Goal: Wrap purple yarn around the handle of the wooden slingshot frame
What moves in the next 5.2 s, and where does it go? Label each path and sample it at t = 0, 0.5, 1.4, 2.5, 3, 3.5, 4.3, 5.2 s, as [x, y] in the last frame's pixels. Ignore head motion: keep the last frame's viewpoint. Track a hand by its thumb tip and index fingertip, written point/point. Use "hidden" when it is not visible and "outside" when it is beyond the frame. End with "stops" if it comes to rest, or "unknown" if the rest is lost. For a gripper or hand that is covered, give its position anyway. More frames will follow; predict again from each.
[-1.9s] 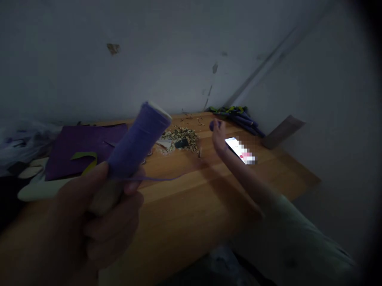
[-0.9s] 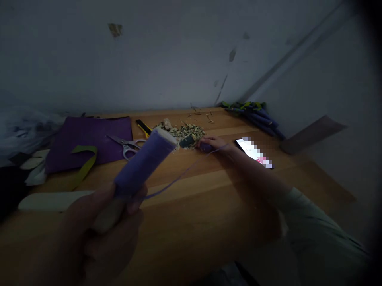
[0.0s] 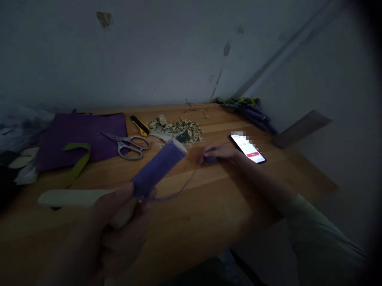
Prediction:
wooden slingshot frame with purple-wrapped handle: [136, 192] [121, 185] [155, 190] [158, 194] [160, 196] [167, 210] [172, 220] [169, 214]
ball of purple yarn: [210, 158] [218, 123] [217, 132] stops
left hand: [134, 184]/[140, 216] [121, 184]/[130, 208] [159, 184]/[163, 196] [161, 184]/[161, 201] [160, 193]/[161, 205] [171, 202]/[166, 225] [180, 211]/[168, 233] [176, 204]/[172, 223]
right hand: [204, 157]/[201, 162] [213, 118]/[211, 122] [199, 171]/[202, 172] [169, 194]/[173, 196] [173, 196]/[175, 197] [180, 204]/[178, 201] [185, 216]/[179, 209] [177, 198]/[180, 199]

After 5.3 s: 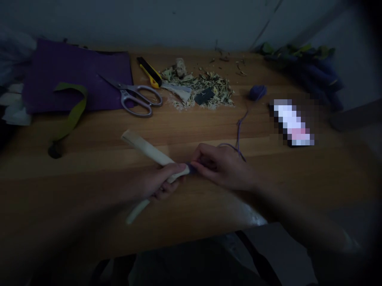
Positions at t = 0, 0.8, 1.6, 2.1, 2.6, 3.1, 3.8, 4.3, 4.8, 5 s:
wooden slingshot frame with purple-wrapped handle: [175, 172] [170, 167] [170, 172] [170, 168] [173, 170] [181, 193] [181, 190] [178, 178] [170, 168] [170, 167]
left hand: [188, 165]/[181, 186] [177, 159]/[175, 177] [169, 165]/[175, 181] [168, 153]/[177, 178] [165, 159]/[181, 186] [190, 184]/[177, 206] [191, 185]/[179, 203] [188, 174]/[177, 192] [176, 158]/[168, 193] [173, 154]/[172, 186]
right hand: [193, 166]/[195, 167] [189, 172]/[194, 177] [185, 169]/[195, 178] [183, 168]/[189, 170] [183, 172]/[188, 174] [191, 187]/[191, 192] [199, 184]/[200, 185] [200, 179]/[204, 184] [196, 176]/[200, 183] [193, 178]/[197, 183]

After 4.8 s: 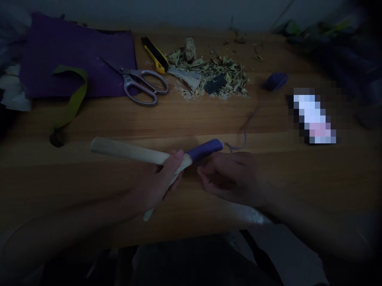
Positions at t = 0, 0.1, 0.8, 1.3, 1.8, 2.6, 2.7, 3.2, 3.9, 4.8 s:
wooden slingshot frame with purple-wrapped handle: [176, 162] [176, 161] [180, 168] [187, 188] [182, 177] [176, 161] [175, 159] [177, 159] [188, 186] [180, 160]
left hand: [183, 152]/[173, 188] [179, 147]/[177, 181] [182, 153]/[174, 189] [201, 187]/[183, 202] unknown
right hand: [204, 172]/[208, 180] [200, 173]/[205, 180] [192, 182]/[193, 174] [198, 181]/[198, 183] [204, 171]/[208, 176] [197, 173]/[200, 180] [196, 169]/[197, 174] [190, 166]/[192, 170] [197, 184]/[196, 186] [201, 171]/[205, 174]

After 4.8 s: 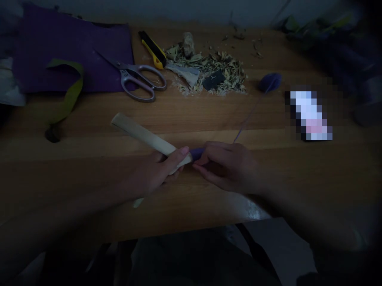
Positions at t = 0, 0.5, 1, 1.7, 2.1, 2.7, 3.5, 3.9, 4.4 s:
wooden slingshot frame with purple-wrapped handle: [177, 156] [172, 151] [176, 158] [181, 167] [176, 159] [166, 151] [181, 190] [181, 173] [177, 159]
right hand: [198, 166]/[203, 169] [191, 170]/[187, 171] [190, 165]/[189, 173] [198, 169]/[201, 170] [201, 171]/[204, 178] [186, 176]/[191, 179] [193, 179]/[191, 179] [200, 180]/[201, 182] [200, 173]/[205, 182]

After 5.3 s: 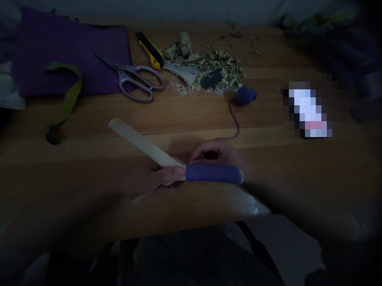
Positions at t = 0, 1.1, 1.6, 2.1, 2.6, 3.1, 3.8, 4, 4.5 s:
wooden slingshot frame with purple-wrapped handle: [177, 169] [176, 162] [168, 151] [179, 168] [183, 167] [178, 159] [171, 152] [167, 150] [178, 167]
left hand: [189, 172]/[178, 191] [190, 159]/[175, 179] [174, 142]/[173, 167] [190, 167]/[178, 190] [196, 166]/[182, 185] [190, 156]/[178, 182] [179, 149]/[170, 172] [176, 144]/[170, 167] [191, 169]/[171, 191]
right hand: [191, 166]/[191, 167] [203, 177]/[209, 186] [190, 170]/[182, 171] [191, 163]/[189, 163] [196, 167]/[204, 171] [204, 170]/[206, 176] [194, 175]/[196, 180] [186, 173]/[187, 175] [193, 170]/[188, 169]

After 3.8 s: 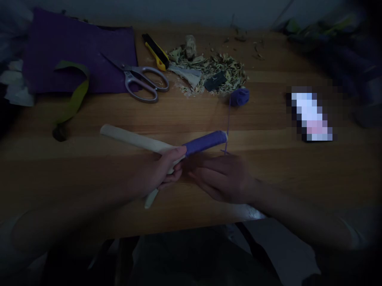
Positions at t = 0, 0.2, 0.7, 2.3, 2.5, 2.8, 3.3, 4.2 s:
wooden slingshot frame with purple-wrapped handle: [175, 152] [171, 149] [181, 166] [181, 158] [180, 157] [173, 152] [169, 155] [181, 160]
left hand: [182, 148]/[173, 171] [180, 143]/[174, 167] [194, 168]/[174, 190] [192, 150]/[183, 178] [195, 157]/[179, 176] [184, 149]/[173, 169] [184, 156]/[168, 174] [187, 159]/[176, 179]
right hand: [197, 175]/[199, 180] [189, 172]/[190, 175] [195, 170]/[191, 168] [203, 179]/[207, 184] [201, 177]/[206, 184] [194, 175]/[202, 181] [188, 180]/[193, 182] [197, 165]/[192, 167]

